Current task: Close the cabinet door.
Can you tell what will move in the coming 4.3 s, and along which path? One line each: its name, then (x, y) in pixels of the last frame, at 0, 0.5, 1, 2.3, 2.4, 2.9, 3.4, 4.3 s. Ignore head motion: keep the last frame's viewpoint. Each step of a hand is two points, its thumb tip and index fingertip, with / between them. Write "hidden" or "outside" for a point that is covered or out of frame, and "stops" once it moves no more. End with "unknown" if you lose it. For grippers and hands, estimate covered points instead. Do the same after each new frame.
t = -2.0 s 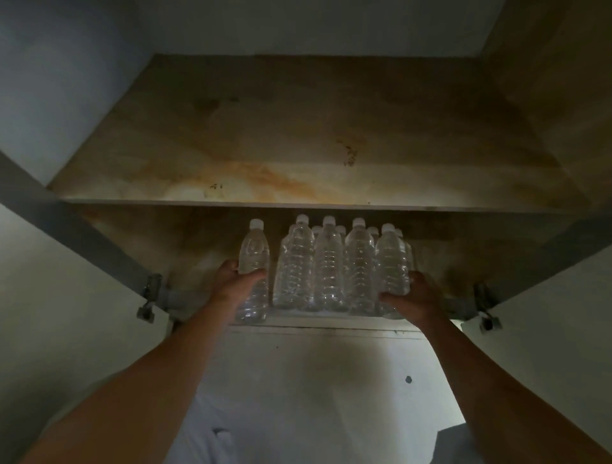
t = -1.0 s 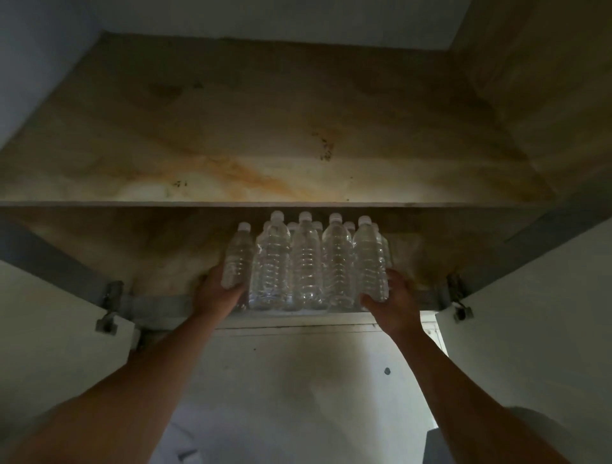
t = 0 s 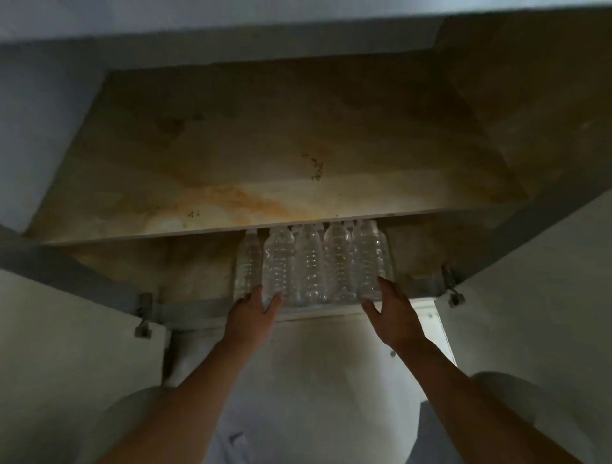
light green cabinet door: (540, 306) (540, 306) (540, 306) (540, 306) (540, 306) (540, 306) (540, 306) (537, 331)
left hand: (280, 292)/(265, 291) outside unknown
right hand: (364, 299)/(380, 279) outside/(474, 460) unknown

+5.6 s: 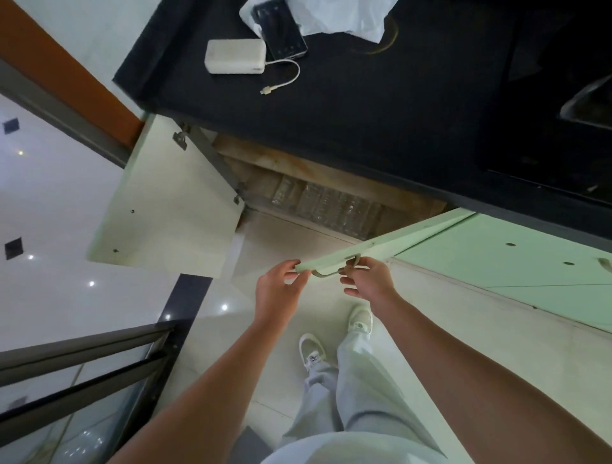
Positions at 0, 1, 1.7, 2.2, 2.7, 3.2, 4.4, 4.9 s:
light green cabinet door: (384, 246) (376, 215) (371, 216) stops
light green cabinet door: (167, 206) (167, 206) (167, 206) (167, 206) (167, 206) (167, 206) (174, 194) (188, 191)
left hand: (307, 271)/(301, 263) (310, 178)/(305, 171) (293, 193)/(289, 192) (268, 287)/(259, 268) (100, 288)/(106, 274) (46, 248)/(54, 234) (130, 232)/(140, 218) (170, 234)/(177, 218)
right hand: (346, 271)/(347, 265) (341, 185)/(339, 184) (344, 212)/(355, 209) (333, 298)/(343, 269) (183, 282)/(199, 251) (99, 253)/(119, 234) (116, 254)/(133, 243) (177, 251)/(184, 249)

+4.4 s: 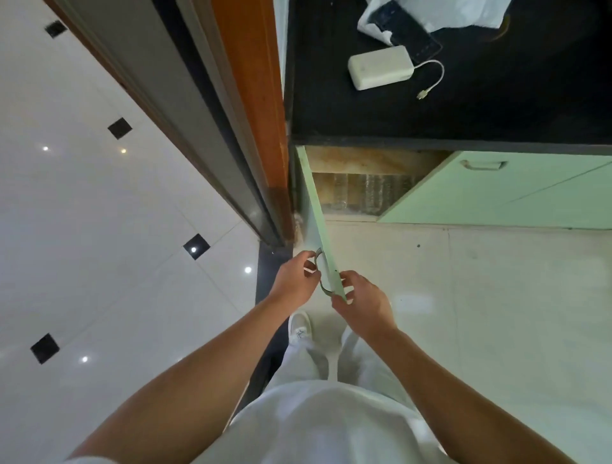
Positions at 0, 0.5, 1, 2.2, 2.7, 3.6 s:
light green cabinet door: (316, 222) (337, 214) (360, 200) (382, 171) (375, 157) (378, 155)
left hand: (319, 271)/(314, 255) (364, 259)/(353, 242) (395, 237)/(380, 221) (395, 191)/(389, 180) (392, 174)/(382, 167) (412, 182)/(392, 175)
right hand: (334, 296)/(336, 280) (393, 272)/(392, 269) (440, 246)/(435, 241) (428, 194)/(420, 198) (433, 171)/(427, 175) (459, 205)/(466, 201)

